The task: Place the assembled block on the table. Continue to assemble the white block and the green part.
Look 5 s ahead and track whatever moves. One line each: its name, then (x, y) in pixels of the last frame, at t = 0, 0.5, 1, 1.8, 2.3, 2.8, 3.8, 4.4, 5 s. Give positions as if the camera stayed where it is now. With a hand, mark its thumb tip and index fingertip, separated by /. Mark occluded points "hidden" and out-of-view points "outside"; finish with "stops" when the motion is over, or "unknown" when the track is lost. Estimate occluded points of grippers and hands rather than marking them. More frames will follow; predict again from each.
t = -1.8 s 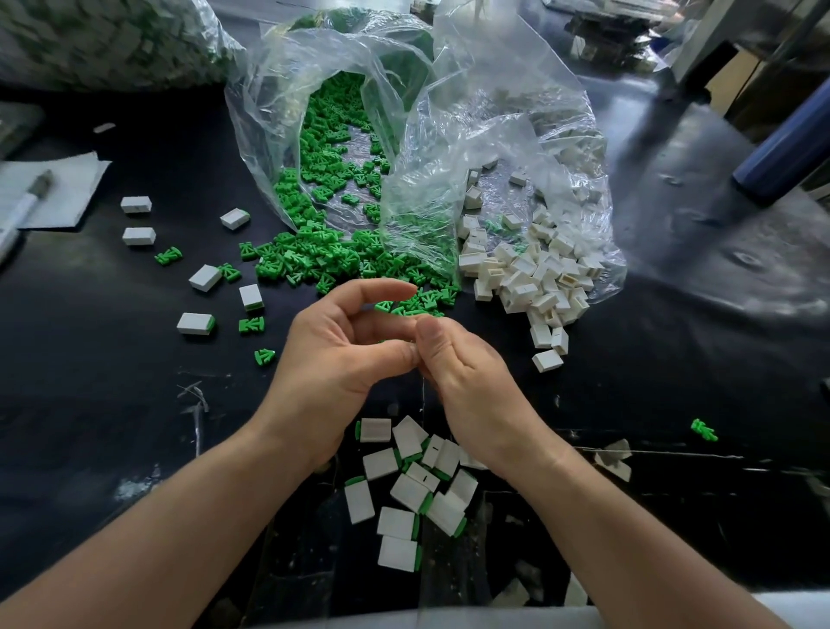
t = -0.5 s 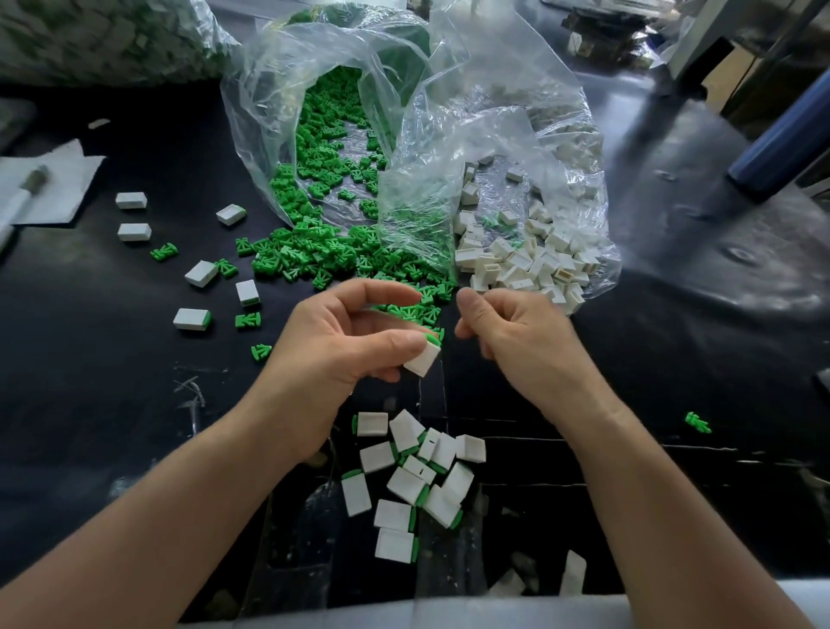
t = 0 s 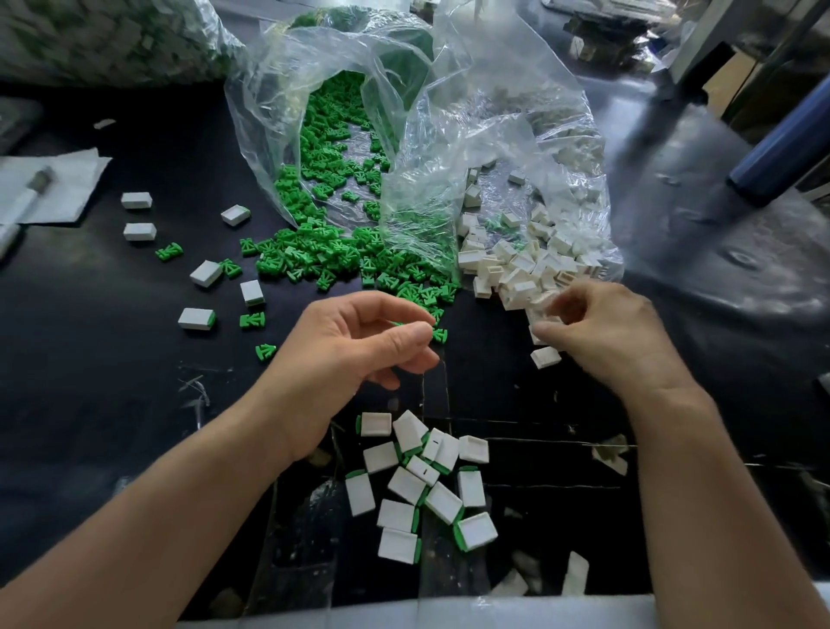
white block: (543, 331) (492, 308) (421, 362) (408, 333) (407, 330) (413, 338) (408, 346) (418, 329) (423, 340)
green plastic clip: (438, 336) (438, 336) (440, 336) (442, 337) (433, 317) (430, 330) (423, 339) (435, 322) (425, 331)
left hand: (430, 335)/(438, 325) (432, 338)/(429, 311) (428, 359)/(430, 323) (410, 340)/(414, 323) (419, 335)/(414, 322) (423, 345)/(422, 329) (424, 357)/(410, 297) (428, 341)/(423, 290) (439, 345)/(428, 293)
right hand: (530, 319)/(539, 307) (493, 303)/(488, 288) (408, 336)/(421, 328) (434, 340)/(430, 322) (427, 320)/(428, 300) (421, 333)/(423, 314) (416, 335)/(441, 361) (438, 293)/(390, 359) (431, 298)/(404, 364)

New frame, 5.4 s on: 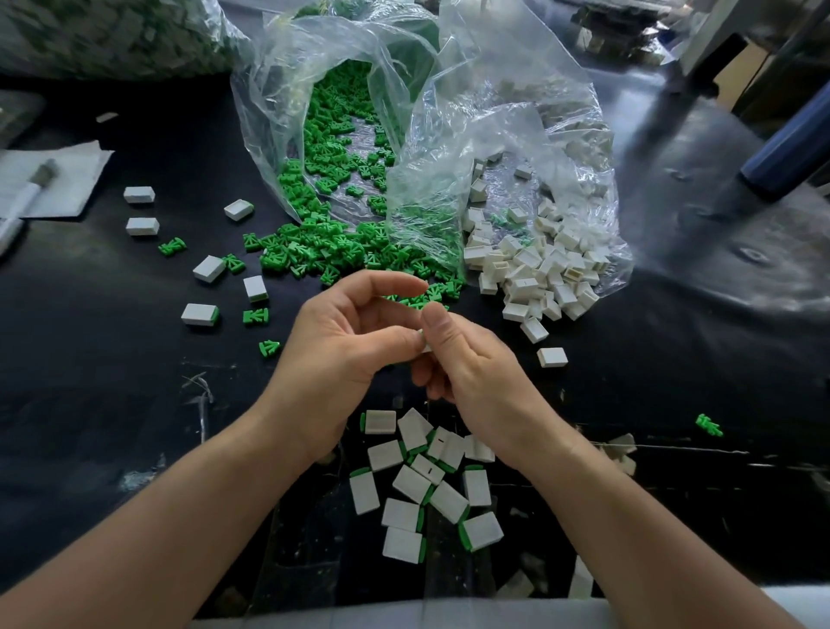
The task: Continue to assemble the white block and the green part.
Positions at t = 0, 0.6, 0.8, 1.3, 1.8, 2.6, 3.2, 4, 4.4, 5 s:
white block: (425, 345) hidden hidden hidden (423, 345) (449, 472) stops
white block: (515, 311) (515, 311) (515, 311) (515, 311) (514, 313) (512, 315) (419, 336) (403, 327) (409, 330) (415, 332)
green plastic clip: hidden hidden hidden hidden hidden hidden hidden (449, 334) (450, 330) (433, 322)
left hand: (443, 351)/(436, 296) (424, 344)/(434, 297) (424, 345)/(434, 299) (435, 343)/(433, 294) (428, 331)/(428, 290) (429, 322)/(437, 311) (428, 347)/(425, 301) (409, 335)/(405, 293) (418, 340)/(415, 300) (421, 337)/(419, 304)
right hand: (426, 304)/(399, 366) (423, 305)/(408, 350) (420, 302)/(406, 351) (426, 298)/(385, 330) (450, 283)/(456, 338) (519, 316)/(508, 298) (419, 341)/(426, 319) (433, 331)/(440, 309) (449, 304)/(440, 312) (434, 307)/(431, 308)

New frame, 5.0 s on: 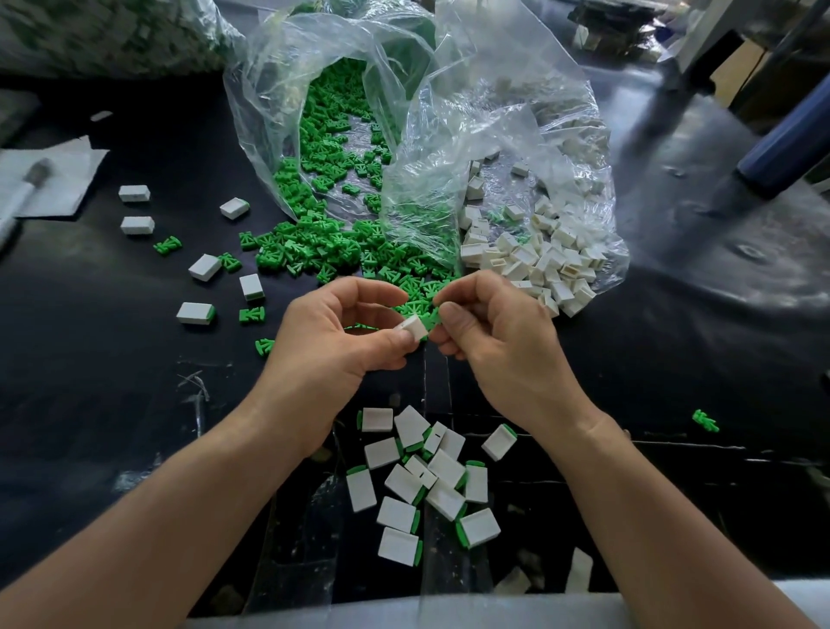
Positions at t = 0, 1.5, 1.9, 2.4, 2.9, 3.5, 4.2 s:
white block: (411, 329) (411, 348) (410, 370) (410, 326) (421, 331) stops
green plastic clip: (429, 319) (423, 348) (425, 337) (427, 321) (432, 329) (432, 329) (422, 327)
left hand: (418, 335)/(415, 301) (433, 362)/(425, 296) (426, 381)/(437, 314) (427, 339)/(415, 277) (430, 341)/(424, 283) (432, 338)/(425, 274) (437, 340)/(430, 283)
right hand: (430, 305)/(427, 305) (423, 338)/(440, 364) (414, 359)/(436, 378) (435, 283)/(425, 360) (434, 290)/(397, 355) (429, 292)/(385, 346) (425, 291)/(396, 361)

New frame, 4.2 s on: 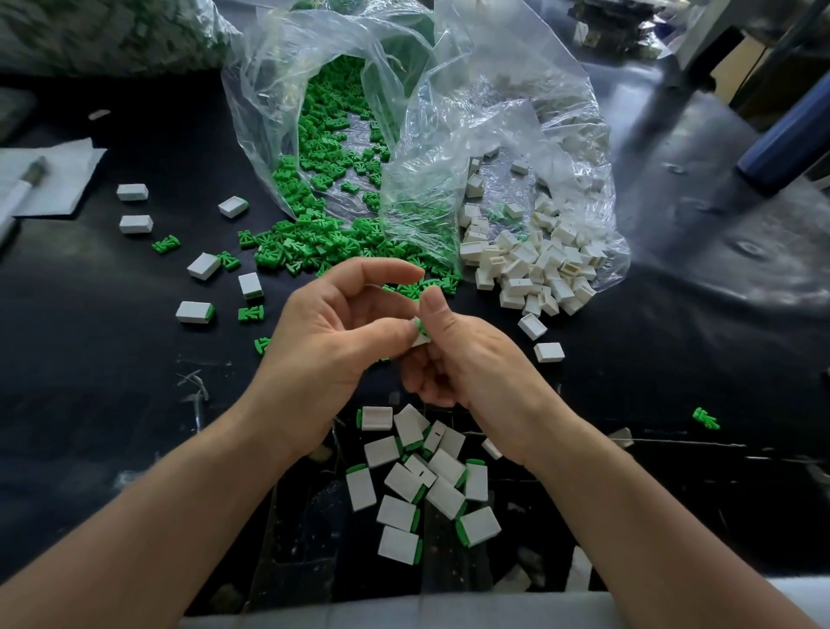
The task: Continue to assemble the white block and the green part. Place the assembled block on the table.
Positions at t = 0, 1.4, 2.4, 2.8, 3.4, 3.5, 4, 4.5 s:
white block: (420, 335) hidden (429, 338) (461, 411) (517, 536) stops
green plastic clip: (421, 326) hidden (438, 323) (470, 395) (525, 516) stops
white block: (532, 327) (532, 327) (533, 312) (534, 309) (435, 327) (420, 333) (393, 319) (394, 317)
left hand: (436, 339)/(430, 281) (418, 333)/(433, 290) (434, 332)/(430, 285) (485, 387)/(485, 358) (425, 326)/(415, 287) (434, 333)/(418, 289) (400, 319)/(391, 280) (403, 318)/(394, 279)
right hand: (425, 290)/(396, 359) (422, 297)/(371, 324) (445, 283)/(456, 330) (509, 309)/(527, 293) (428, 330)/(434, 311) (414, 339)/(422, 320) (439, 319)/(428, 300) (411, 334)/(422, 308)

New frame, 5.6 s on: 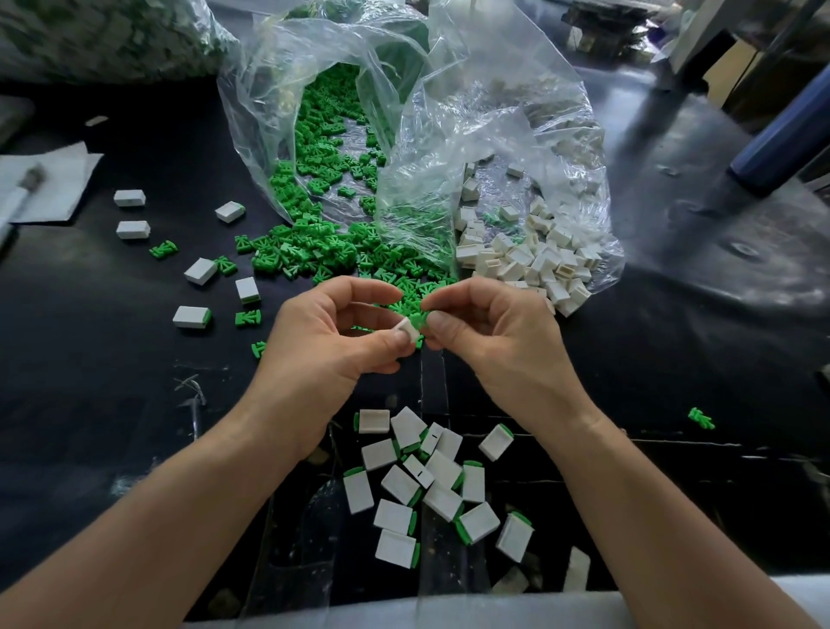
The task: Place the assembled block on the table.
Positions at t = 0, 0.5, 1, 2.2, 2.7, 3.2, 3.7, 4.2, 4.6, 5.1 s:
green plastic clip: (418, 319) (416, 324) (416, 338) (428, 323) (427, 325) (425, 322) (416, 328) hidden hidden hidden
left hand: (418, 336)/(410, 296) (418, 333)/(408, 294) (422, 348)/(413, 291) (421, 338)/(419, 282) (428, 337)/(418, 282) (424, 329)/(421, 278) (420, 330)/(421, 284) (417, 340)/(424, 293) (420, 347)/(431, 300) (412, 346)/(429, 300)
right hand: (417, 316)/(413, 304) (410, 321)/(406, 338) (416, 335)/(430, 362) (434, 289)/(388, 361) (424, 292)/(402, 355) (423, 289)/(384, 362) (420, 294)/(378, 372) (408, 293)/(391, 370) (406, 297)/(391, 367) (413, 307)/(386, 360)

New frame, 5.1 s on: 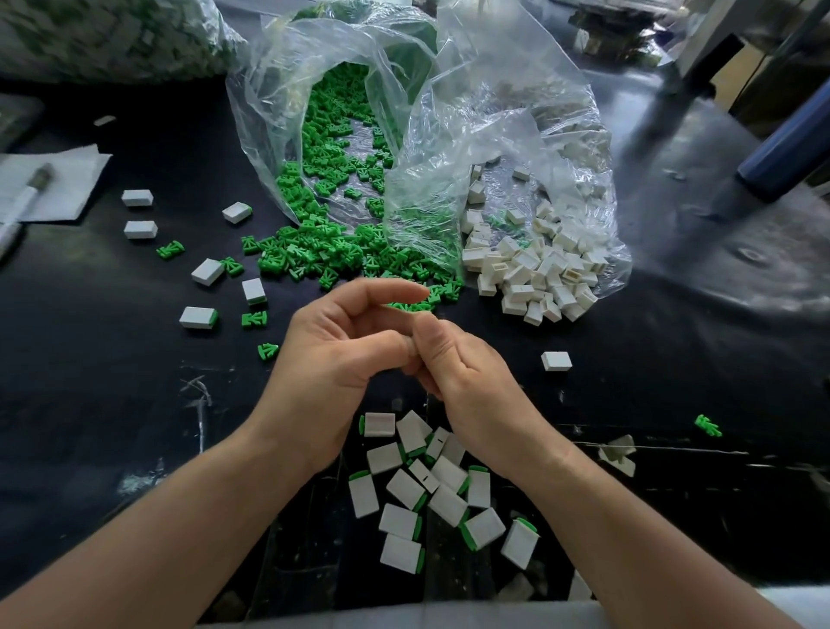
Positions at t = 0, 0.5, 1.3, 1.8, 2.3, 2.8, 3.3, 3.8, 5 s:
white block: hidden (428, 348) (451, 556) stops
green plastic clip: hidden (428, 331) (471, 556) stops
white block: (556, 361) (556, 361) (556, 361) (507, 339) (410, 346) (396, 331) (403, 332) (404, 329) (417, 337)
green plastic clip: hidden hidden hidden hidden hidden (420, 332) (436, 323) (444, 311) (425, 330)
left hand: (419, 350)/(438, 305) (438, 349)/(431, 295) (439, 341)/(449, 314) (415, 325)/(421, 301) (425, 346)/(426, 317) (410, 343)/(409, 296) (417, 347)/(416, 306) (424, 341)/(433, 311) (430, 341)/(425, 304)
right hand: (421, 311)/(393, 364) (447, 288)/(408, 389) (509, 347)/(524, 323) (485, 340)/(496, 335) (416, 361)/(424, 333) (412, 332)/(414, 314) (433, 317)/(432, 314) (443, 310)/(437, 301) (423, 322)/(425, 352)

